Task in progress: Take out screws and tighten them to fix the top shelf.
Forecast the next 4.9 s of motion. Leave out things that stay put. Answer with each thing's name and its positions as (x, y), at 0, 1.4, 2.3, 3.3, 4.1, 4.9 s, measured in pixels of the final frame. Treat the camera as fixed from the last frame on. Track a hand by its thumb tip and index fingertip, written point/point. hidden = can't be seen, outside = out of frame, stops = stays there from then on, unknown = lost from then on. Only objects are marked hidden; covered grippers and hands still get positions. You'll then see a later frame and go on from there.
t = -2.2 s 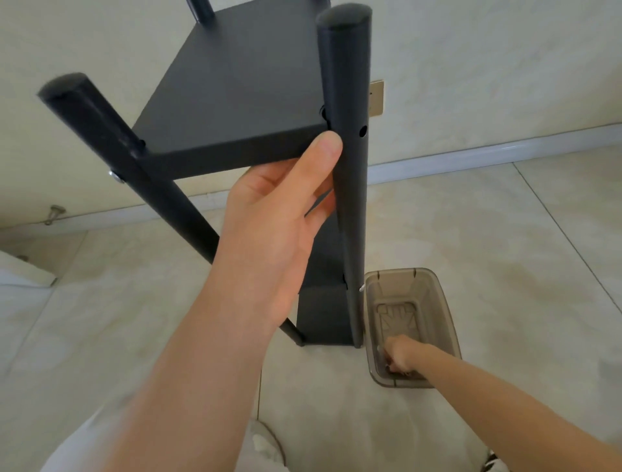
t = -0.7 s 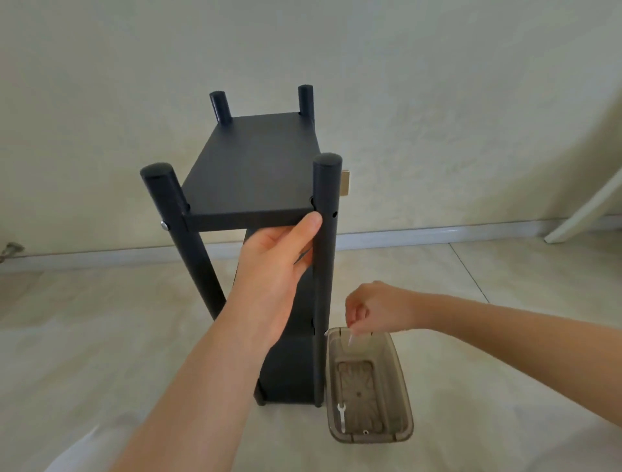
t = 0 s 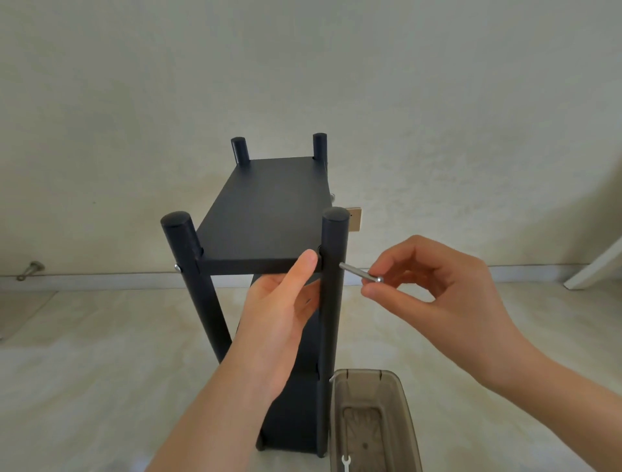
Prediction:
long silver screw: (361, 272) (358, 268) (352, 265) (352, 267) (353, 267) (349, 264)
right hand: (362, 289)/(372, 276) (346, 272)/(358, 268) (342, 271)/(353, 271) (339, 270)/(354, 269) (342, 272)/(357, 272) (336, 269)/(352, 269)

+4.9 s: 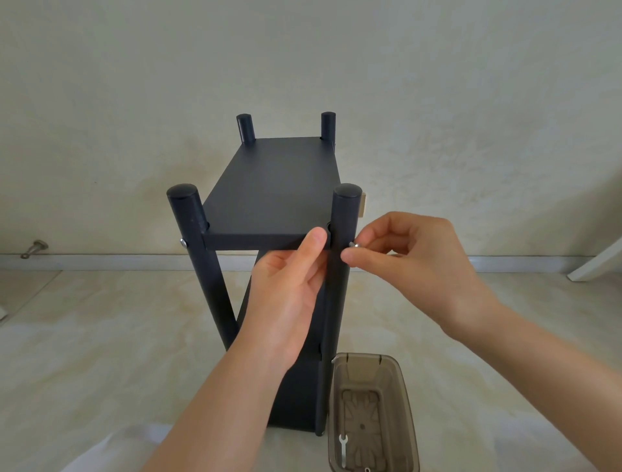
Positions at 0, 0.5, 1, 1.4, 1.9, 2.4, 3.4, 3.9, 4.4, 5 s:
long silver screw: (353, 245) (353, 246) (348, 246) (336, 250) (321, 253) (324, 250) (332, 248) (329, 248) (322, 250) (323, 250)
left hand: (321, 231)/(335, 232) (319, 231)/(336, 233) (317, 232)/(332, 233) (302, 232)/(309, 276) (329, 252)/(310, 225) (332, 249)/(319, 219) (333, 244)/(310, 221) (329, 245)/(302, 235) (307, 255)/(295, 224) (318, 249)/(299, 224)
right hand: (339, 250)/(356, 250) (355, 244)/(355, 249) (347, 244)/(344, 199) (340, 253)/(321, 216) (322, 251)/(307, 221) (319, 205)/(303, 231) (359, 390)/(356, 397) (367, 444)/(367, 435) (366, 450)/(360, 444) (377, 429)/(375, 426)

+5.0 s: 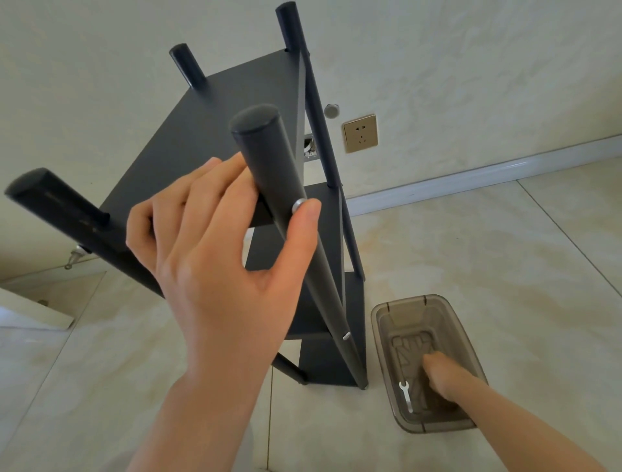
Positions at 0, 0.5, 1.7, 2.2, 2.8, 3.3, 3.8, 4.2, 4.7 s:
black three-tier shelf rack: (287, 243) (287, 243) (285, 260) (268, 254) (250, 265) (266, 274) (299, 282) (306, 303) (322, 332)
long silver screw: (298, 205) (296, 203) (290, 207) (194, 201) hidden hidden hidden hidden hidden
translucent brown plastic bin: (428, 363) (502, 370) (454, 409) stops
left hand: (285, 208)/(259, 176) (290, 189)/(261, 193) (278, 203)/(254, 174) (176, 198)/(169, 172) (82, 196)/(106, 185) (91, 274)/(105, 272) (158, 334)/(151, 341) (183, 400)/(177, 402) (227, 465)/outside
right hand: (431, 371)/(428, 368) (485, 374)/(489, 374) (339, 261)/(335, 281) (283, 261)/(285, 272) (258, 261)/(260, 268) (269, 262)/(269, 275) (294, 292)/(293, 308) (291, 327)/(293, 339) (302, 369)/(309, 378)

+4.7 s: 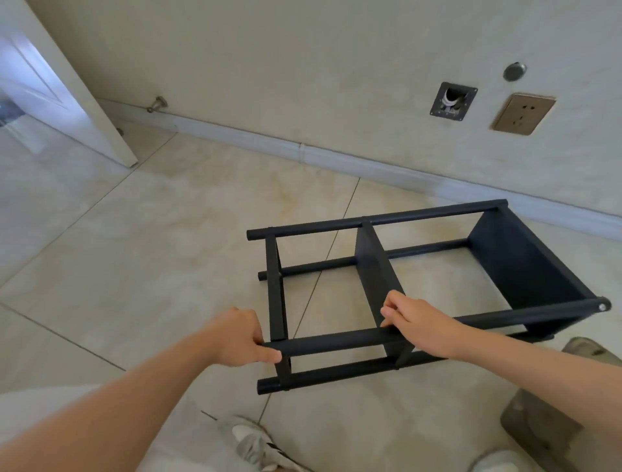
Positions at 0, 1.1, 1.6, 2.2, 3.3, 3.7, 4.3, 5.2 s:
small silver nut: hidden hidden hidden hidden hidden hidden (302, 352) (293, 364)
left hand: (282, 351)/(244, 357) (284, 377)/(278, 309) (286, 378)/(277, 318) (287, 370)/(277, 319) (287, 373)/(279, 322) (286, 374)/(281, 323) stops
right hand: (380, 308)/(384, 319) (363, 333)/(374, 335) (277, 246)/(284, 247) (277, 245)/(283, 247) (273, 252)/(279, 252) (311, 330)/(309, 328) (303, 351)/(294, 346) (284, 353)/(282, 358)

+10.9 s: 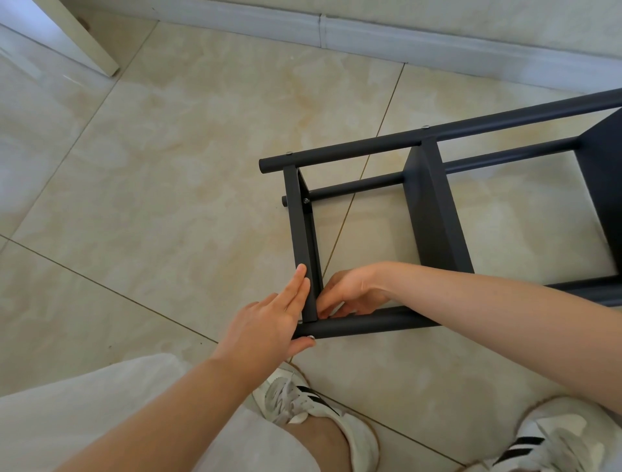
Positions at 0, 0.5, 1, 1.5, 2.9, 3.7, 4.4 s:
black three-tier shelf rack: (438, 221) (438, 221) (438, 221) (439, 220) (439, 219) (448, 232) (485, 194)
long silver screw: (311, 338) (312, 338) (311, 338) (311, 337) (312, 337) (310, 295) (308, 247)
left hand: (319, 335)/(312, 271) (319, 336)/(313, 272) (320, 337)/(314, 271) (319, 336)/(313, 271) (320, 335)/(313, 271) (317, 318)/(299, 305) (306, 247)/(303, 225)
right hand: (312, 316)/(310, 319) (312, 313)/(309, 318) (313, 315)/(309, 316) (314, 313)/(311, 316) (314, 309)/(310, 314) (356, 321)/(340, 311) (366, 252)/(341, 246)

